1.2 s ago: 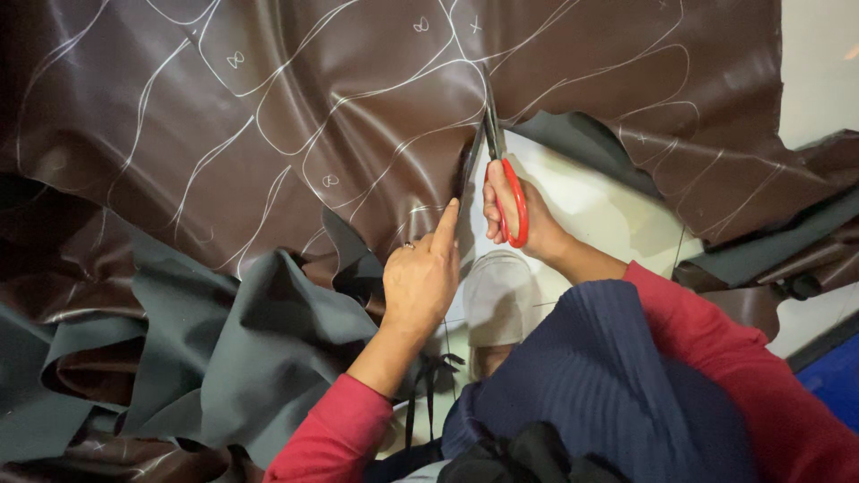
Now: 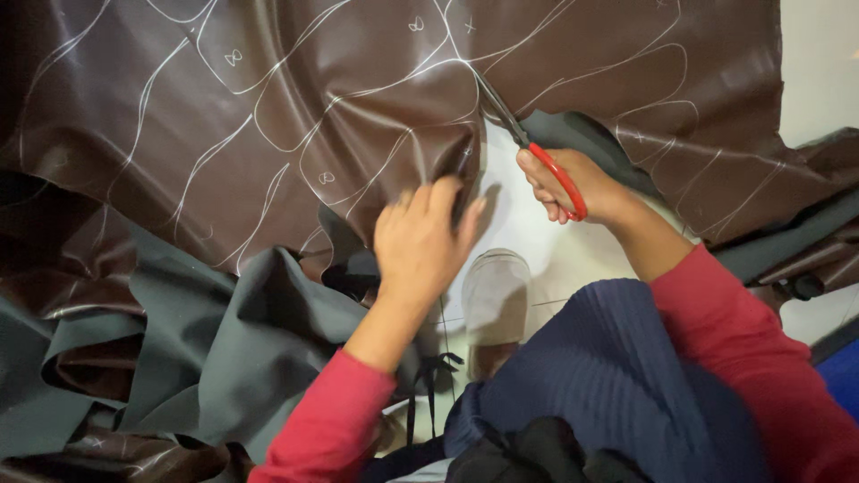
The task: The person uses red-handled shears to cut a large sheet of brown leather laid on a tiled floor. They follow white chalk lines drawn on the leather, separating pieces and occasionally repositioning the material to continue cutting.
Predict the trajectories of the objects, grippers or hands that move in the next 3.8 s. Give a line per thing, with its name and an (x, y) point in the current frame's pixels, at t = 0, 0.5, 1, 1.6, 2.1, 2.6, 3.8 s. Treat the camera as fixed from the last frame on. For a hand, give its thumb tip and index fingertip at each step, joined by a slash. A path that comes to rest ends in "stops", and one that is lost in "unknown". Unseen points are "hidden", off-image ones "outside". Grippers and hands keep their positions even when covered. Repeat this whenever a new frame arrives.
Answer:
red-handled shears: (530, 145) (535, 134) (525, 102) (532, 96) (484, 101) (475, 106) (471, 53)
left hand: (477, 204)/(453, 186) (479, 133)/(466, 142) (478, 131)/(465, 145) (468, 140)/(452, 149) (471, 147)/(453, 158) (460, 154)/(445, 162) (465, 155)/(447, 166)
right hand: (521, 152)/(540, 189) (529, 142)/(548, 176) (523, 107)/(544, 147) (528, 106)/(562, 133) (484, 96)/(481, 146) (467, 90)/(461, 148) (463, 41)/(470, 105)

